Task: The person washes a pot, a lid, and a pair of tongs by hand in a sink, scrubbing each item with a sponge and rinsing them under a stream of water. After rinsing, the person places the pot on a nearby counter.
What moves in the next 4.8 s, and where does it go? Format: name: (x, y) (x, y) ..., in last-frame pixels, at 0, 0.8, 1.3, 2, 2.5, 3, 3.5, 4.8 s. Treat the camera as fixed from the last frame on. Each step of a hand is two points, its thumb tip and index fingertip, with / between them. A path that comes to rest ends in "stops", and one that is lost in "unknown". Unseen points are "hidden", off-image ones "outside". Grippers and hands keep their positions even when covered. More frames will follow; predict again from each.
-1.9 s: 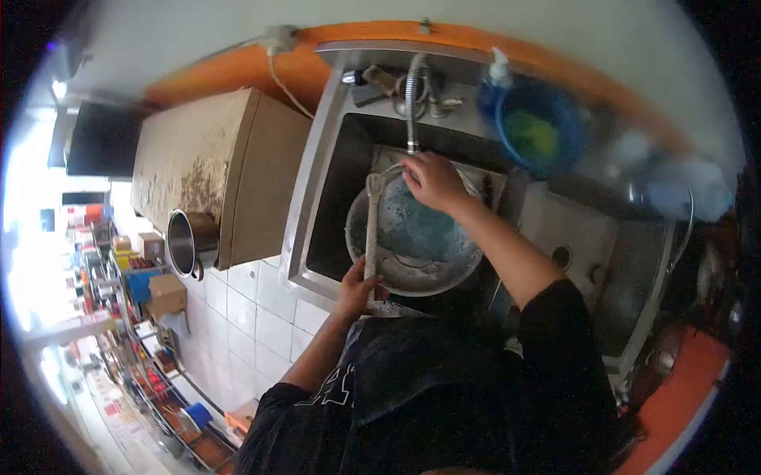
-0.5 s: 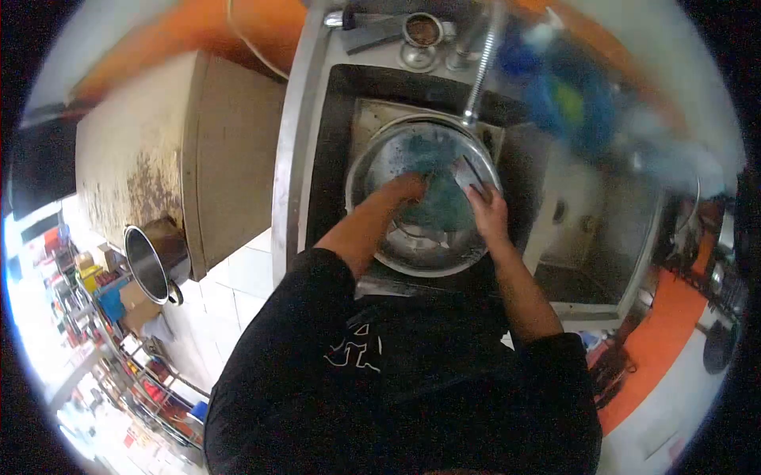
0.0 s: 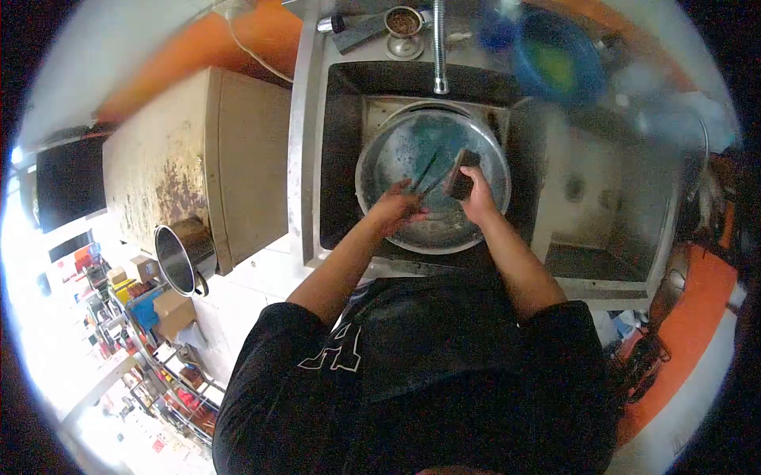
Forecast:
metal tongs: (422, 185) (414, 179) (406, 171) (389, 172) (414, 168) (404, 171) (415, 171) (398, 179)
dark scrubbing sponge: (463, 173) (424, 169) (418, 163) (398, 162) (437, 159) (426, 160) (439, 161) (425, 164)
left hand: (422, 201)/(424, 197) (415, 170)/(408, 180) (388, 153)/(398, 165) (369, 156)/(376, 156) (383, 157)/(389, 175) (376, 163)/(381, 159) (381, 167)/(386, 175) (380, 193)/(375, 172)
right hand: (457, 177)/(457, 169) (430, 182)/(434, 158) (418, 178)/(418, 156) (413, 183)/(408, 155) (436, 167)/(436, 150) (416, 173)/(416, 149) (430, 161)/(428, 147) (434, 172)/(436, 157)

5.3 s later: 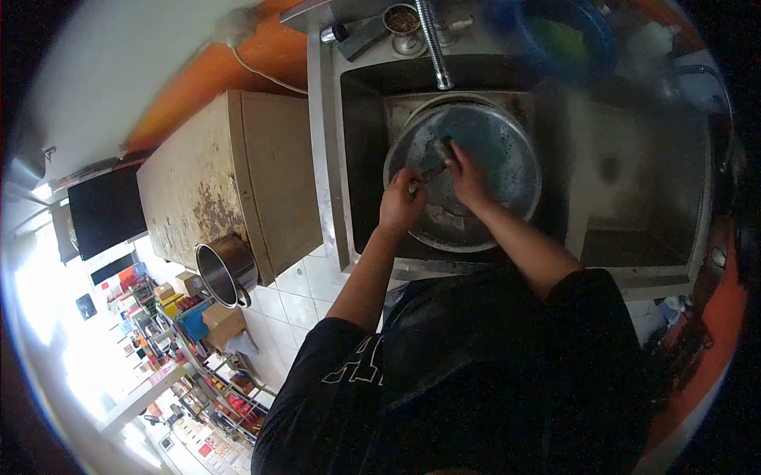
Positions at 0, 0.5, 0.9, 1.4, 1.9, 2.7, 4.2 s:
metal tongs: (430, 173) (420, 176) (427, 166) (435, 183) (425, 176) (431, 179) (450, 169)
dark scrubbing sponge: (445, 152) (421, 166) (421, 167) (449, 155) (484, 163) (463, 160) (470, 162)
left hand: (420, 192)/(415, 179) (415, 178)/(408, 175) (415, 179)/(409, 171) (417, 208)/(411, 209) (407, 211)/(402, 196) (405, 215)/(401, 201) (417, 198)/(415, 192)
right hand: (449, 160)/(453, 142) (437, 178)/(437, 157) (432, 181)/(425, 159) (449, 157)/(451, 148) (488, 160)/(486, 162) (464, 170)/(460, 157) (465, 161)/(460, 157)

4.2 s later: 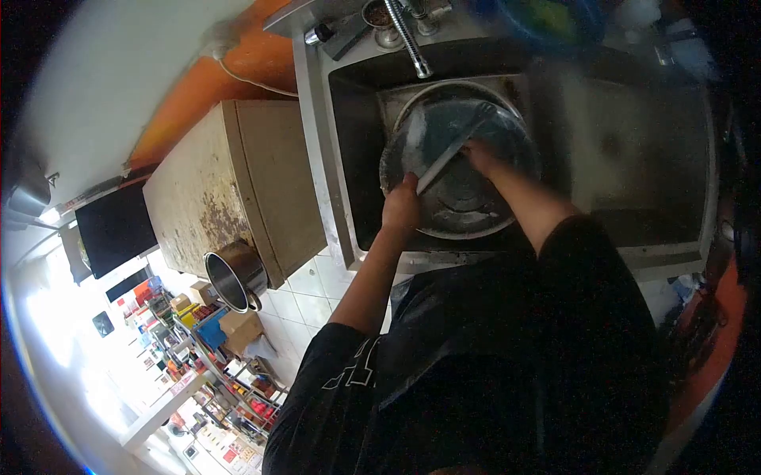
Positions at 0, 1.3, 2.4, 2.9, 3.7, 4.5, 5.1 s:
metal tongs: (445, 158) (427, 165) (436, 157) (437, 134) (422, 148) (416, 132) (423, 143)
dark scrubbing sponge: (467, 150) hidden (460, 159) (453, 146) (475, 135) (464, 144) (460, 153)
left hand: (414, 190)/(412, 185) (383, 198)/(389, 207) (412, 198)/(420, 221) (432, 182)/(407, 165) (397, 182)/(392, 170) (395, 177)/(379, 179) (399, 181)/(377, 187)
right hand: (462, 149)/(456, 146) (476, 168)/(481, 164) (466, 138)/(457, 146) (428, 158)/(420, 160) (470, 134)/(476, 136) (466, 159)/(479, 129) (445, 159)/(449, 143)

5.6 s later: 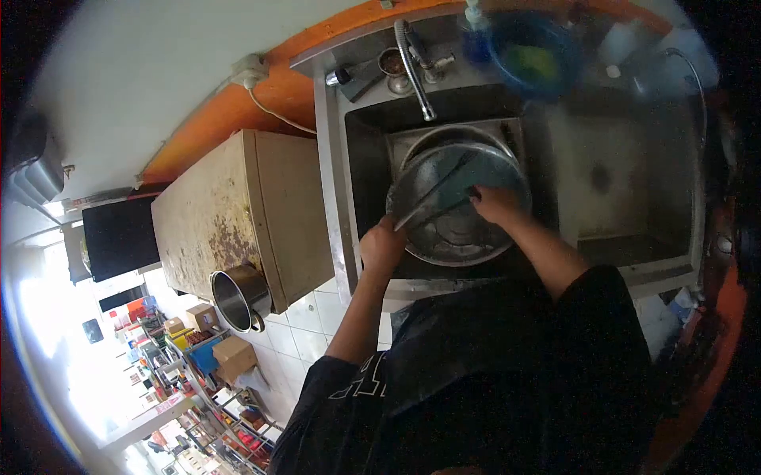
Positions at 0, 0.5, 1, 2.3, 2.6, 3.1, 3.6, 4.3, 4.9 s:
metal tongs: (429, 202) (415, 200) (423, 196) (440, 169) (445, 191) (441, 195) (447, 198) (452, 175) (441, 203)
dark scrubbing sponge: (473, 194) (548, 138) hidden (565, 147) stops
left hand: (402, 221)/(391, 221) (400, 229)/(386, 240) (404, 229)/(393, 234) (451, 144)/(453, 131) (446, 146)/(448, 142) (441, 159)/(443, 146) (442, 166)/(441, 145) (447, 167)/(452, 162) (438, 211)/(442, 205)
right hand: (470, 199)/(477, 183) (545, 150)/(564, 134) (543, 143)/(569, 128) (449, 117)/(439, 118) (453, 145)/(441, 134) (450, 149)/(440, 131) (444, 156)/(440, 138) (450, 246)/(446, 216) (444, 161)/(434, 165)

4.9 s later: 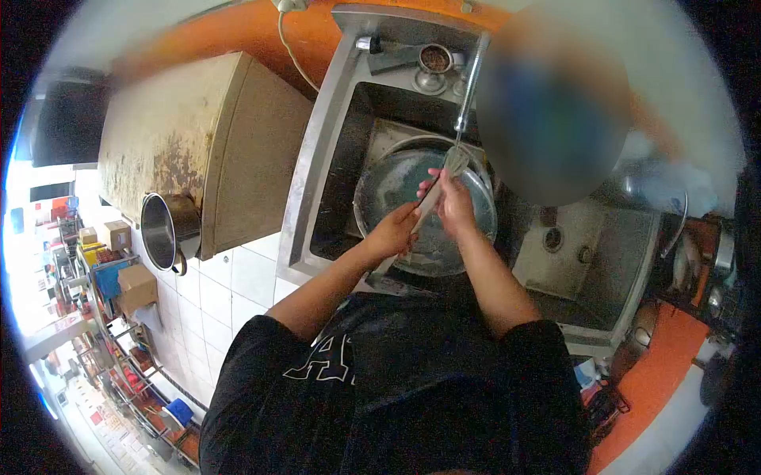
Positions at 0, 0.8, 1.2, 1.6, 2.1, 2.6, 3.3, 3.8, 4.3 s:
metal tongs: (423, 209) (417, 225) (424, 223) (423, 231) (458, 200) (448, 200) (445, 192) (429, 210) (404, 214)
left hand: (420, 216)/(422, 210) (414, 218)/(418, 214) (415, 219)/(420, 214) (424, 229)/(433, 225) (462, 194)/(461, 196) (444, 210)/(442, 202) (450, 191)/(450, 196) (437, 230)/(435, 215) (396, 234)/(396, 222)
right hand: (445, 172)/(430, 171) (458, 166)/(445, 169) (491, 168)/(459, 160) (452, 179)/(441, 179) (492, 160)/(469, 161) (444, 161)/(437, 170) (469, 132)/(472, 121) (475, 86)/(469, 94) (504, 140)/(500, 142)

